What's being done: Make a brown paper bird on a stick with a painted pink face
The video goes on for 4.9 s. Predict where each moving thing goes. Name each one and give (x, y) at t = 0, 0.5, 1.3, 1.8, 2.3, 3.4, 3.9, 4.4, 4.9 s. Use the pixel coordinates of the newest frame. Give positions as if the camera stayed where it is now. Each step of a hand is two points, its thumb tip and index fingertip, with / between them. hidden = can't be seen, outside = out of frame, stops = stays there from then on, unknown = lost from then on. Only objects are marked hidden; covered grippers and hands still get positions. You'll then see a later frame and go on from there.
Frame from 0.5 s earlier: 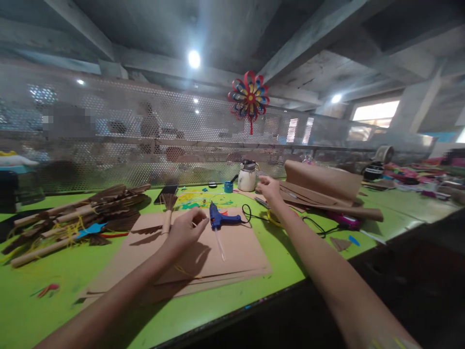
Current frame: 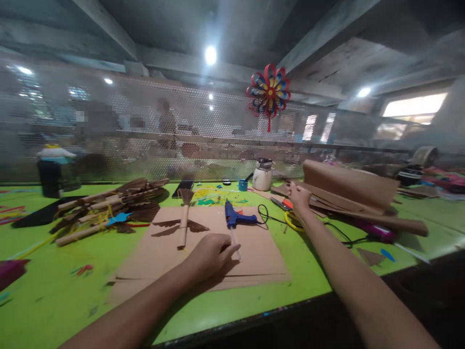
small pink paper piece: hidden hidden hidden hidden hidden (252, 183) (238, 191) (221, 220) (229, 228)
left hand: (239, 245)/(225, 257) (237, 246)/(224, 257) (236, 245)/(223, 258) (236, 246)/(223, 258) (233, 249)/(224, 259) (233, 252)/(227, 262) (228, 221)/(235, 232) (222, 221)/(228, 223) (233, 229)/(232, 234)
right hand: (292, 180)/(288, 190) (292, 185)/(290, 193) (284, 192)/(283, 191) unknown

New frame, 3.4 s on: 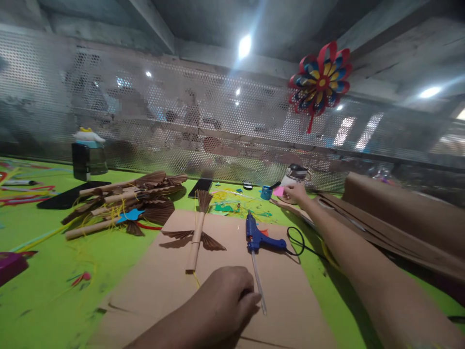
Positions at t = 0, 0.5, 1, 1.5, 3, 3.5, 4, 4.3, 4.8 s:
small pink paper piece: (279, 192) (271, 208) (246, 250) (257, 264) (265, 281) (265, 277) (266, 265) stops
left hand: (256, 296)/(248, 308) (257, 256)/(263, 268) (247, 251)/(256, 256) (263, 267)/(258, 271) (264, 273)/(268, 283) (270, 270)/(281, 293) (273, 276)/(273, 282) (271, 275)/(271, 278) (269, 269)/(273, 278)
right hand: (283, 182)/(285, 180) (282, 213)/(277, 215) (264, 252)/(263, 257) (255, 258)/(269, 276) (292, 317)/(261, 280) (277, 286)/(274, 282) (270, 274)/(267, 245) (271, 269)/(267, 264) (269, 267)/(267, 264)

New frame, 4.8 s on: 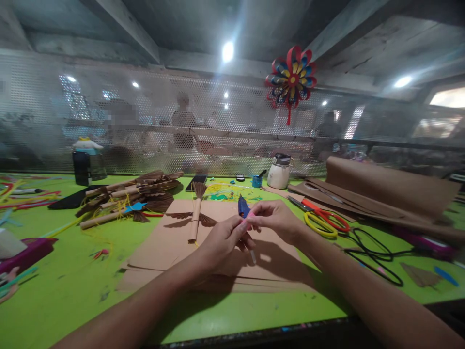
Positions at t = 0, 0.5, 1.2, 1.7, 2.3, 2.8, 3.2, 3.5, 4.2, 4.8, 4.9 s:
small pink paper piece: (246, 222) (243, 221) (243, 224) (244, 217) (244, 215) (242, 219) (246, 220) (245, 226) (236, 211) (230, 211) (230, 210)
left hand: (250, 222)/(255, 232) (250, 223)/(253, 233) (251, 226)/(250, 237) (249, 222)/(253, 232) (249, 222)/(249, 231) (252, 224)/(249, 231) (242, 218)/(256, 232) (246, 224)/(248, 233) (239, 216)/(237, 218) (235, 214)/(228, 213) (236, 214)/(228, 213)
right hand: (249, 221)/(250, 222) (246, 220)/(248, 222) (245, 217)/(251, 224) (245, 219)/(248, 224) (244, 216)/(248, 223) (248, 213)/(252, 220) (254, 210)/(257, 217) (254, 219)/(247, 216) (276, 191)/(271, 184) (303, 183)/(294, 173) (322, 173)/(315, 168)

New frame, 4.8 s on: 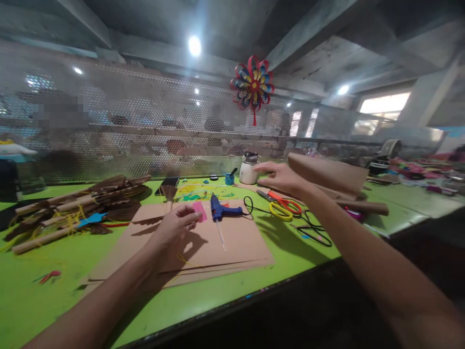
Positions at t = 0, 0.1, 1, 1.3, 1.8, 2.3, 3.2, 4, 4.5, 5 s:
small pink paper piece: (198, 211) (198, 211) (198, 211) (196, 212) (179, 195) (160, 181) (171, 193) (169, 195) (166, 194) (163, 194)
scissors with yellow and red handles: (282, 207) (282, 207) (282, 207) (277, 211) hidden (147, 233) (135, 240) (123, 239) stops
left hand: (204, 214)/(197, 214) (204, 213)/(197, 214) (204, 213)/(199, 213) (203, 213)/(198, 213) (184, 196)/(182, 194) (165, 182)/(160, 182) (176, 192)/(173, 193) (174, 192)/(175, 194) (169, 191)/(169, 195) (166, 191)/(166, 194)
right hand: (261, 180)/(254, 172) (275, 171)/(270, 167) unknown

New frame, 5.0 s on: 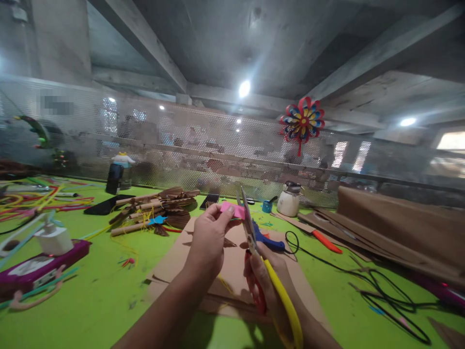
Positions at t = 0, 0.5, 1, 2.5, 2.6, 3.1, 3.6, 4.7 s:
scissors with yellow and red handles: (255, 249) (254, 252) (251, 254) (241, 254) (241, 253) (240, 254) (240, 255) (247, 253)
left hand: (237, 208)/(235, 211) (236, 205)/(232, 209) (235, 204)/(231, 208) (238, 207)/(235, 211) (238, 206)/(235, 211) (238, 207)/(236, 211) (237, 205)/(234, 206) (238, 211)/(230, 198)
right hand: (251, 253)/(243, 260) (251, 253)/(241, 262) (251, 255)/(240, 255) (251, 256)/(236, 256) (251, 256)/(236, 255) (254, 257)/(239, 250) (252, 254)/(239, 261) (248, 253)/(239, 253)

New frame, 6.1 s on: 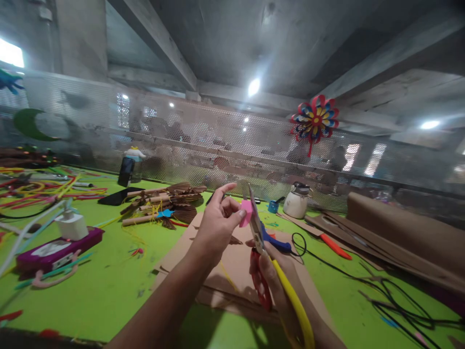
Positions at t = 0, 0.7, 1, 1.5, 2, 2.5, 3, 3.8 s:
small pink paper piece: (246, 211) (245, 213) (243, 213) (241, 213) (238, 212) (237, 211) (234, 210) (241, 208)
scissors with yellow and red handles: (261, 247) (261, 249) (261, 250) (261, 250) (261, 251) (261, 251) (265, 251) (291, 235)
left hand: (249, 210)/(237, 186) (248, 210)/(238, 187) (247, 210)/(237, 187) (244, 209)/(234, 187) (242, 208)/(233, 186) (240, 207)/(232, 185) (238, 206)/(230, 186) (244, 210)/(242, 198)

